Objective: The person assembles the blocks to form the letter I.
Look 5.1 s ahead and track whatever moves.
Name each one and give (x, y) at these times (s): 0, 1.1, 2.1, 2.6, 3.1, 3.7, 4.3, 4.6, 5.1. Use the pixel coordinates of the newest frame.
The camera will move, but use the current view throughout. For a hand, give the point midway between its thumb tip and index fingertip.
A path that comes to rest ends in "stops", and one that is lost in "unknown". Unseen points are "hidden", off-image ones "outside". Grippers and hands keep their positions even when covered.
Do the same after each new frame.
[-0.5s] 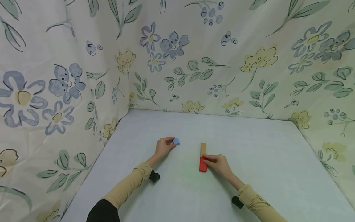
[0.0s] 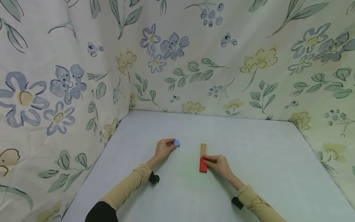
small blue cube block: (177, 143) (190, 139) (198, 132) (199, 131) (199, 132) (203, 134) (204, 136) stops
left hand: (175, 144) (189, 139) (197, 132) (198, 130) (199, 131) (203, 133) (203, 136) stops

